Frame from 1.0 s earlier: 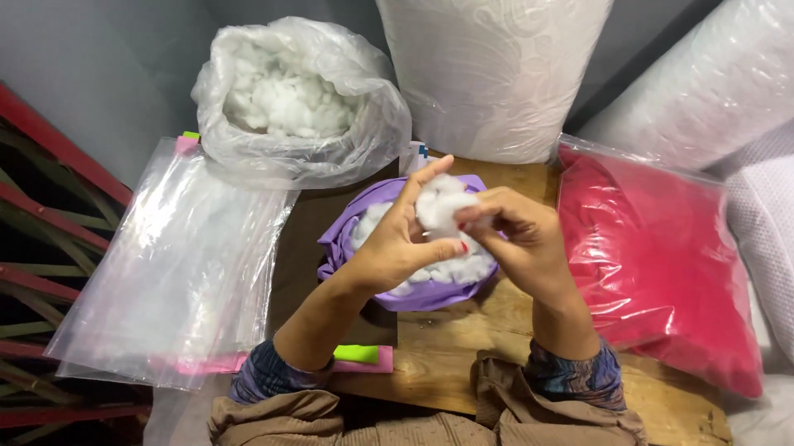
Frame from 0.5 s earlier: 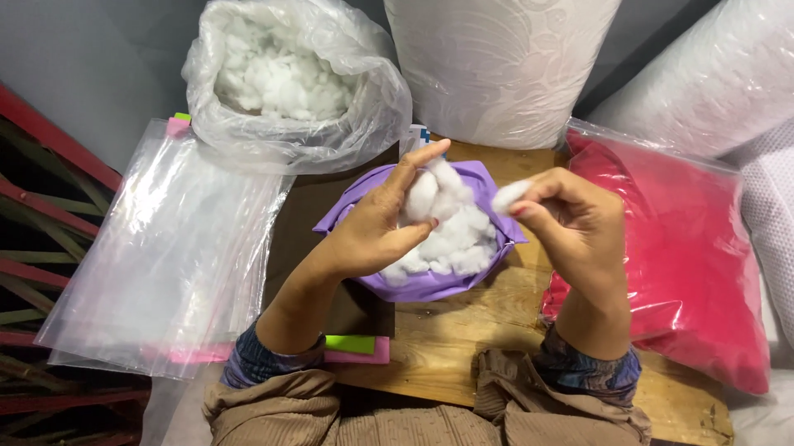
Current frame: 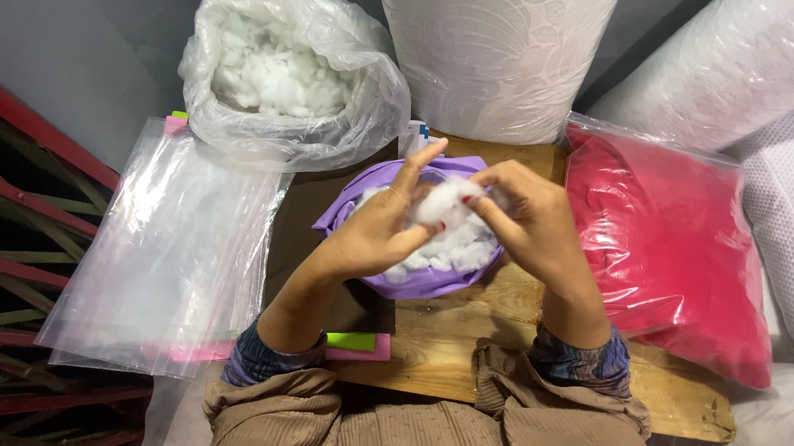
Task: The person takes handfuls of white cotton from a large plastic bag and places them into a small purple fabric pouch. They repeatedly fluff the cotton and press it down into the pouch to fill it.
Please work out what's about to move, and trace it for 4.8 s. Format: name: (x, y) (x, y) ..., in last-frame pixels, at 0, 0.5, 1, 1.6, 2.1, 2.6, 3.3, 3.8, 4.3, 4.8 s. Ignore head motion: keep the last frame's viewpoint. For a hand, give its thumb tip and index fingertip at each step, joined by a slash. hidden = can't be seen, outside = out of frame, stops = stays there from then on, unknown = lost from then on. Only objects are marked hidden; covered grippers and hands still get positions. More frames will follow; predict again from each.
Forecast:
handful of white cotton: (447, 202) (432, 199) (488, 184) (390, 175) (425, 198) (411, 172) (446, 180) (450, 190) (451, 178) (451, 209)
left hand: (431, 230)/(445, 137) (414, 214)/(430, 145) (381, 194)/(394, 126) (378, 186)/(390, 120) (420, 224)/(447, 155) (418, 181)/(419, 136) (418, 182)/(422, 149) (435, 203)/(435, 178) (407, 194)/(414, 176) (420, 207)/(422, 203)
right hand: (470, 197)/(469, 185) (481, 220)/(484, 215) (486, 196)/(496, 193) (430, 234)/(417, 214) (449, 209)/(443, 186) (453, 236)/(456, 227) (471, 217)/(480, 206) (453, 224)/(456, 215) (482, 201)/(491, 192) (478, 235)/(484, 224)

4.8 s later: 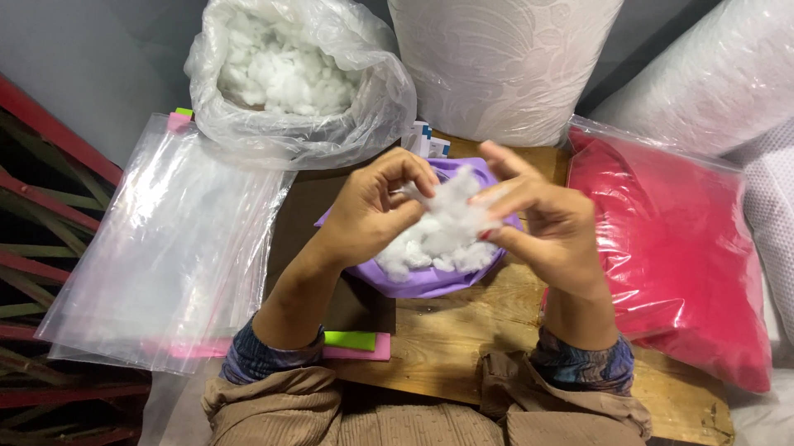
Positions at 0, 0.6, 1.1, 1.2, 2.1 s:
handful of white cotton: (454, 206) (505, 195) hidden hidden hidden
left hand: (423, 204)/(425, 200) (398, 209)/(406, 187) (414, 231)/(413, 193) (407, 239)/(405, 203) (316, 151)/(306, 108)
right hand: (481, 231)/(487, 221) (499, 205)/(514, 196) (422, 229)/(409, 192) (413, 233)/(407, 197) (392, 196)/(379, 147)

